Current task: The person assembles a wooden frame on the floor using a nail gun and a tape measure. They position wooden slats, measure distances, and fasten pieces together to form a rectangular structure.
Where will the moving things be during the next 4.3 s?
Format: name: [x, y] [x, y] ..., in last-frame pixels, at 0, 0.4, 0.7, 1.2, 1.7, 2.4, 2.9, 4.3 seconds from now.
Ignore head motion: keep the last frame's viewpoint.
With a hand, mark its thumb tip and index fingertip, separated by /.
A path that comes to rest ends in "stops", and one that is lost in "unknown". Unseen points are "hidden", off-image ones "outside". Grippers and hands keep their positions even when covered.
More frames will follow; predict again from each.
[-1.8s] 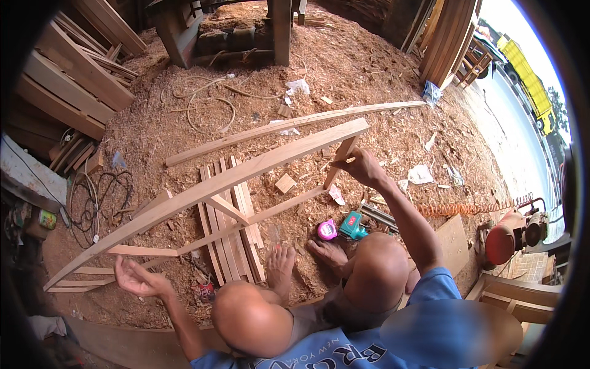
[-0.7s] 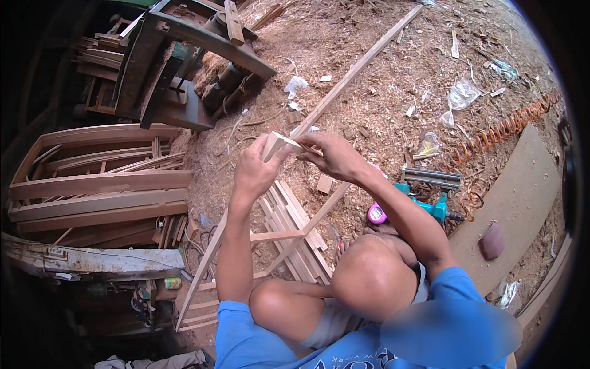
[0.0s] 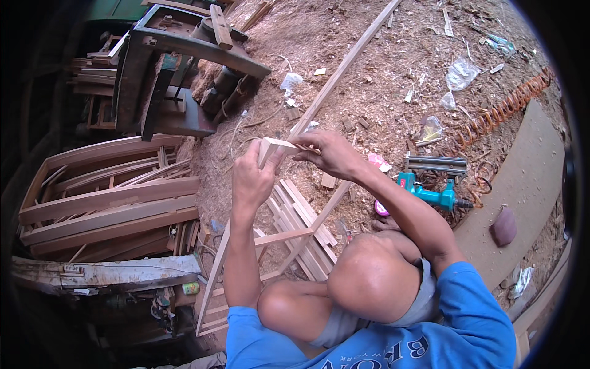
right hand: [296, 157]/[292, 143] [296, 158]/[294, 144] [296, 159]/[294, 144] [300, 145]/[277, 130] [279, 153]/[259, 138] [281, 153]/[260, 139] [282, 152]/[261, 136] [309, 152]/[302, 122]

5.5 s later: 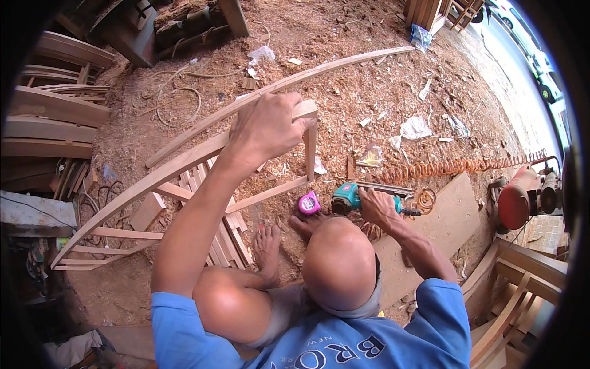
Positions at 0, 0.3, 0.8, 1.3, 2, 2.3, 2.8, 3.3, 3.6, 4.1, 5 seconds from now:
ladder-like wooden frame: [171, 171] [168, 175] [168, 182] [167, 185] [162, 190] [164, 192] [160, 189] [148, 186] [165, 190] [153, 198] [146, 173]
teal pneumatic nail gun: [369, 198] [398, 165] [394, 67] [375, 72] [375, 66] [372, 64] [412, 90] [382, 163] [379, 166] stops
pink and blue tape measure: [309, 204] [309, 204] [309, 204] [309, 204] [309, 204] [309, 204] [309, 204] [309, 204] [309, 204] [308, 202] [336, 207]
left hand: [310, 124]/[295, 119] [311, 130]/[297, 124] [315, 135]/[304, 126] [316, 135]/[305, 133] [311, 136]/[302, 132] [308, 136]/[297, 136] [304, 133]/[295, 128] [243, 151]/[230, 133] [183, 189]/[171, 168] [159, 204]/[151, 183] [197, 137]/[194, 116]
right hand: [365, 209]/[365, 195] [398, 176]/[401, 169] [410, 96]/[427, 91] [383, 95]/[404, 92] [381, 90]/[403, 88] [379, 92]/[400, 90] [403, 117]/[412, 110] [382, 170]/[378, 155] [371, 190]/[378, 167] [379, 208]/[394, 190] [377, 220]/[394, 205]

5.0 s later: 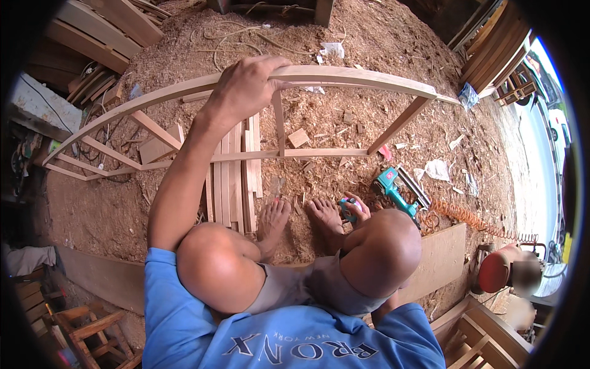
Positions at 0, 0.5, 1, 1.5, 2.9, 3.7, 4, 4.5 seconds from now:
ladder-like wooden frame: [212, 92] [200, 88] [191, 93] [192, 89] [198, 91] [232, 82] [258, 74] [260, 71]
pink and blue tape measure: [351, 208] [355, 214] [375, 146] [274, 90] [416, 160] [419, 152] [417, 155] [416, 158]
left hand: [283, 84]/[288, 65] [270, 87]/[264, 64] [263, 89]/[257, 81] [255, 76]/[261, 75] [280, 81]/[271, 70] [271, 86]/[267, 68] [267, 80]/[266, 62] [262, 77]/[261, 60]
right hand: [378, 236]/[397, 228] [367, 240]/[384, 234] [378, 157]/[369, 106] [262, 103]/[253, 57] [418, 167]/[408, 160] [416, 159]/[408, 153] [411, 163]/[401, 155] [405, 165]/[398, 156]

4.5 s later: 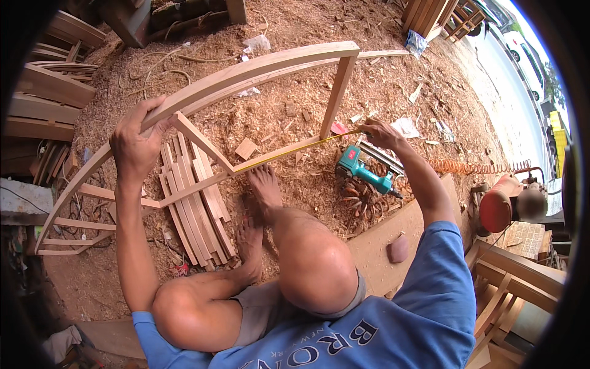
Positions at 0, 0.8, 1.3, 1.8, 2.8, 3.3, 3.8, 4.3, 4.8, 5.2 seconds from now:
ladder-like wooden frame: [166, 111] [166, 99] [121, 130] [119, 131] [152, 116] [153, 108] [146, 115] [124, 132] [160, 109] [120, 143]
pink and blue tape measure: [371, 131] [368, 127] [412, 61] [419, 51] [406, 54] [405, 53] [408, 55] hidden hidden hidden
left hand: [170, 116]/[162, 99] [170, 104]/[163, 90] [178, 106]/[168, 89] [181, 103]/[172, 87] [175, 107]/[169, 92] [176, 106]/[171, 88] [176, 104]/[172, 87] [178, 105]/[177, 87] [171, 110]/[169, 91] [181, 112]/[179, 94]
right hand: [367, 137]/[356, 130] [366, 128]/[354, 127] [410, 67]/[397, 55] [417, 54]/[404, 40] [402, 58]/[391, 45] [401, 54]/[388, 44] [404, 55]/[391, 44] [372, 197]/[366, 189] [321, 239]/[319, 229] [355, 174]/[365, 153]

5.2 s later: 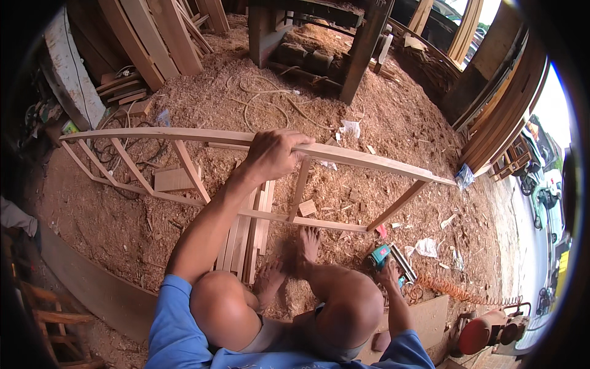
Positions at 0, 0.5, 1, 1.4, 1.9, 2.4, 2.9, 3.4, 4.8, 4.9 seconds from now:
teal pneumatic nail gun: [388, 263] [439, 238] [349, 117] [342, 112] [340, 114] [342, 117] [347, 118] [346, 119] stops
left hand: [304, 156]/[311, 143] [306, 158]/[313, 145] [306, 162]/[307, 144] [310, 158]/[307, 145] [310, 160]/[308, 147] [308, 166]/[308, 145] [311, 169]/[310, 147] [311, 171]/[309, 146] [311, 167]/[310, 117] [310, 167]/[309, 117]
right hand: [375, 268]/[390, 255] [436, 249]/[439, 233] [359, 136]/[368, 134] [352, 137]/[370, 131] [354, 136]/[368, 135] [356, 139]/[365, 137] [357, 141]/[365, 138] [358, 140]/[368, 138] [360, 139]/[368, 134] [362, 139]/[372, 134]

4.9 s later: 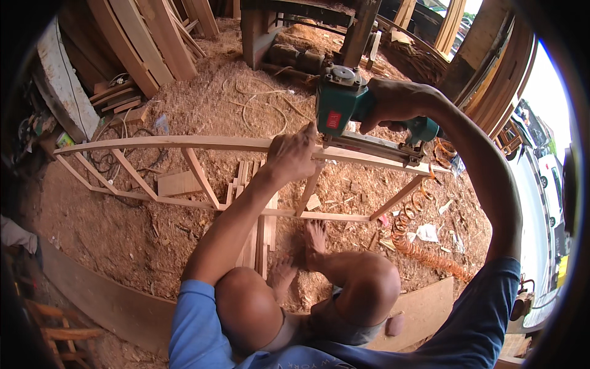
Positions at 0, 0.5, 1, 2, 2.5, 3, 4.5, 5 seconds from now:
ladder-like wooden frame: [251, 145] [252, 138] [265, 141] [294, 159] [323, 122] [318, 130] [385, 151] [369, 145]
teal pneumatic nail gun: [363, 111] [428, 181] [375, 261] [378, 270] stops
pink and blue tape measure: hidden hidden hidden hidden hidden hidden [372, 235] [374, 173]
left hand: [318, 160]/[314, 113] [315, 152]/[311, 143] [260, 149]/[253, 139] [140, 159]/[144, 144] [228, 124]/[246, 103] [319, 131]/[338, 115] [372, 160]/[372, 156] [376, 163]/[365, 159]
right hand: [368, 130]/[376, 126] [425, 193]/[427, 184] [371, 265]/[374, 256] [376, 176]/[373, 152] [431, 160]/[434, 128] [381, 221]/[385, 200] [370, 244]/[375, 228] [365, 174]/[380, 161]

